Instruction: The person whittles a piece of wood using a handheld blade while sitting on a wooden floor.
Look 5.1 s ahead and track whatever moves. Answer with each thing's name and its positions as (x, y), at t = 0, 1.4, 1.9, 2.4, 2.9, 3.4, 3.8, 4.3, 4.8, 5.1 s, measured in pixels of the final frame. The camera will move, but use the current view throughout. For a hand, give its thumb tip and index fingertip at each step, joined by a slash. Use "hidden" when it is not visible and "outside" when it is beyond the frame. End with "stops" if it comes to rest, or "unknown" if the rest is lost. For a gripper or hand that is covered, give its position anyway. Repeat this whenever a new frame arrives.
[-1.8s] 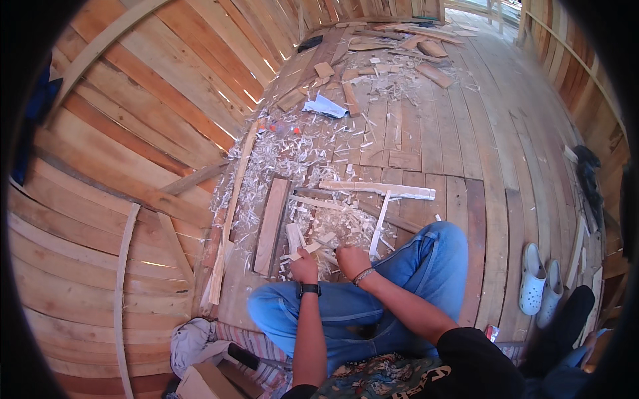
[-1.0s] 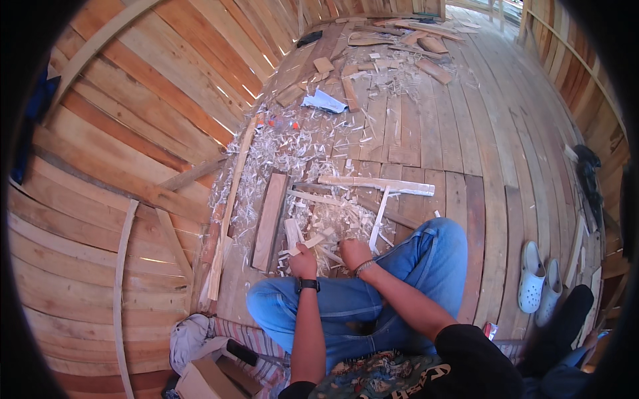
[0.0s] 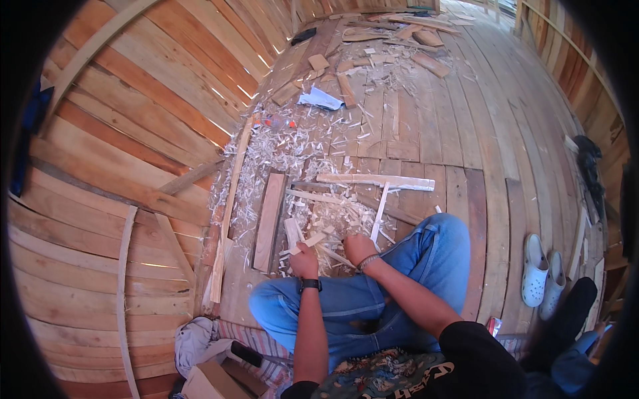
curved knife with wooden handle: (341, 237) (340, 235) (343, 235) (341, 236) (337, 244) (338, 240) (326, 242) (325, 244) (328, 241) (321, 244)
right hand: (348, 243)/(350, 245) (346, 245)/(348, 246) (349, 245)/(350, 246) (347, 244)/(348, 245) (344, 247)/(346, 248) (345, 248)/(346, 249) (337, 251)/(339, 251) (331, 254)/(337, 248) (335, 248)/(341, 245) (331, 248)/(337, 246)

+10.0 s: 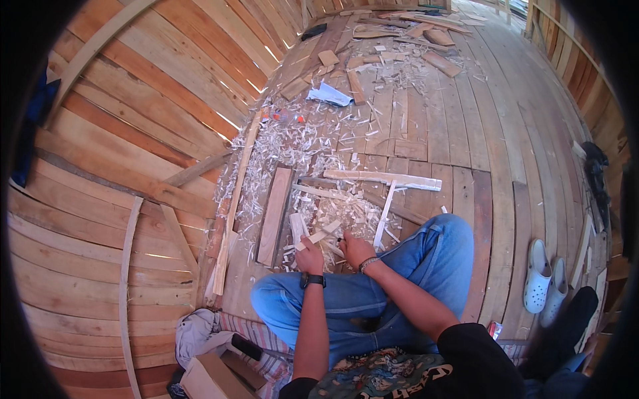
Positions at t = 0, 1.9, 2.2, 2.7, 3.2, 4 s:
curved knife with wooden handle: (335, 237) (339, 236) (356, 177) (383, 119) (401, 138) (404, 152)
pale flat wooden strip: (316, 238) (315, 236) (302, 225) (350, 215) (363, 228) (362, 236)
left hand: (305, 236)/(309, 244) (301, 239)/(306, 245) (281, 259)/(305, 261) (325, 272)/(317, 262) (358, 268)/(365, 272) (358, 285)/(369, 283)
right hand: (342, 244)/(349, 240) (344, 243)/(350, 241) (342, 207)/(351, 214) (350, 187)/(366, 175) (364, 214)/(384, 192) (370, 231)/(389, 212)

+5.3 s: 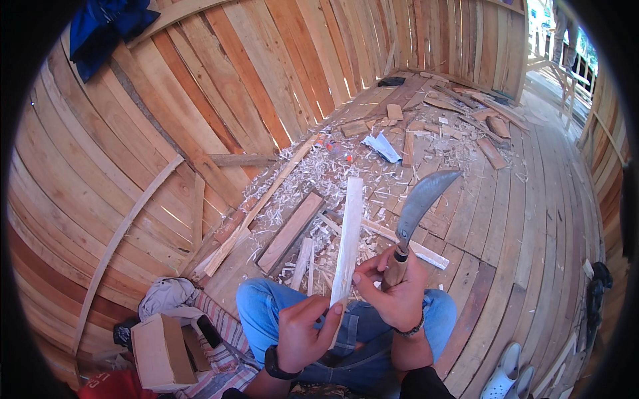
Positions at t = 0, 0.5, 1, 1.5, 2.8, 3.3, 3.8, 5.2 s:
curved knife with wooden handle: (406, 225) (396, 222) (400, 219) (401, 221) (399, 224) (405, 222) (410, 219) (420, 214)
pale flat wooden strip: (345, 259) (346, 259) (341, 265) (340, 263) (337, 266) (345, 271) (350, 277) (352, 276)
left hand: (338, 305)/(336, 306) (339, 303)/(334, 302) (340, 305)/(341, 307) (339, 303)/(336, 308) (339, 307)/(339, 309) (342, 310)/(340, 314) (346, 315)/(344, 313) (347, 317)/(346, 315)
right hand: (359, 276)/(382, 266) (357, 271)/(375, 262) (357, 276)/(377, 262) (356, 274)/(376, 262) (354, 276)/(373, 268) (356, 271)/(379, 259) (362, 263)/(384, 255) (365, 266)/(387, 256)

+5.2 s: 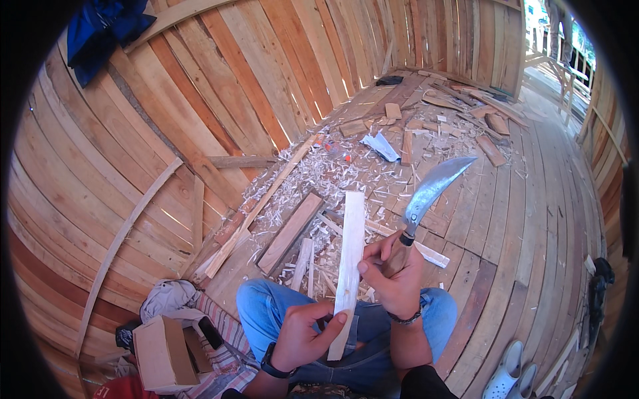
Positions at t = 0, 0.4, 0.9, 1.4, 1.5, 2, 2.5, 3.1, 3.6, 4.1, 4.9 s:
curved knife with wooden handle: (415, 212) (437, 210) (441, 209) (441, 209) (442, 209) (442, 209) (455, 211) (471, 213) stops
pale flat wooden strip: (348, 275) (366, 262) (370, 260) (371, 260) (372, 260) (368, 260) (370, 259) (347, 265) (345, 266) (341, 267) (341, 268)
left hand: (344, 316)/(344, 314) (345, 319)/(343, 320) (341, 316)/(340, 320) (338, 316)/(338, 314) (334, 315)/(336, 314) (325, 312)/(320, 294) (311, 303)/(304, 294) (274, 287)/(272, 283) (270, 287)/(270, 284) unknown
right hand: (361, 266)/(382, 255) (379, 252)/(401, 246) (386, 248)/(406, 245) (388, 248)/(406, 246) (389, 249)/(407, 246) (389, 247)/(407, 245) (401, 243)/(417, 242) (426, 231)/(434, 237) (424, 231)/(434, 239) (421, 235)/(434, 239) (420, 236)/(435, 239)

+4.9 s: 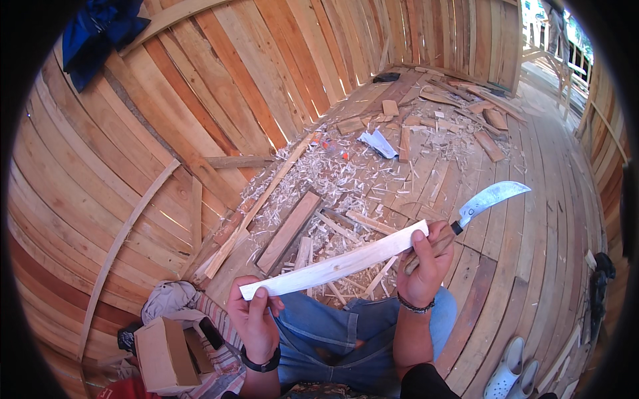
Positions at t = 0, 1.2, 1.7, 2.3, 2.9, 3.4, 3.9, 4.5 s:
curved knife with wooden handle: (469, 211) (469, 211) (468, 210) (460, 207) (467, 208) (467, 209) (463, 212) (454, 211)
left hand: (259, 287)/(259, 283) (258, 291)/(262, 288) (257, 295)/(262, 289) (258, 306)/(258, 293) (262, 301)/(266, 298) (259, 299)/(266, 298) stops
right hand: (417, 233)/(432, 237) (418, 233)/(433, 236) (418, 232)/(432, 235) (416, 228)/(428, 231) (422, 230)/(434, 234) (420, 230)/(433, 234) (408, 229)/(424, 235) (398, 228)/(413, 233)

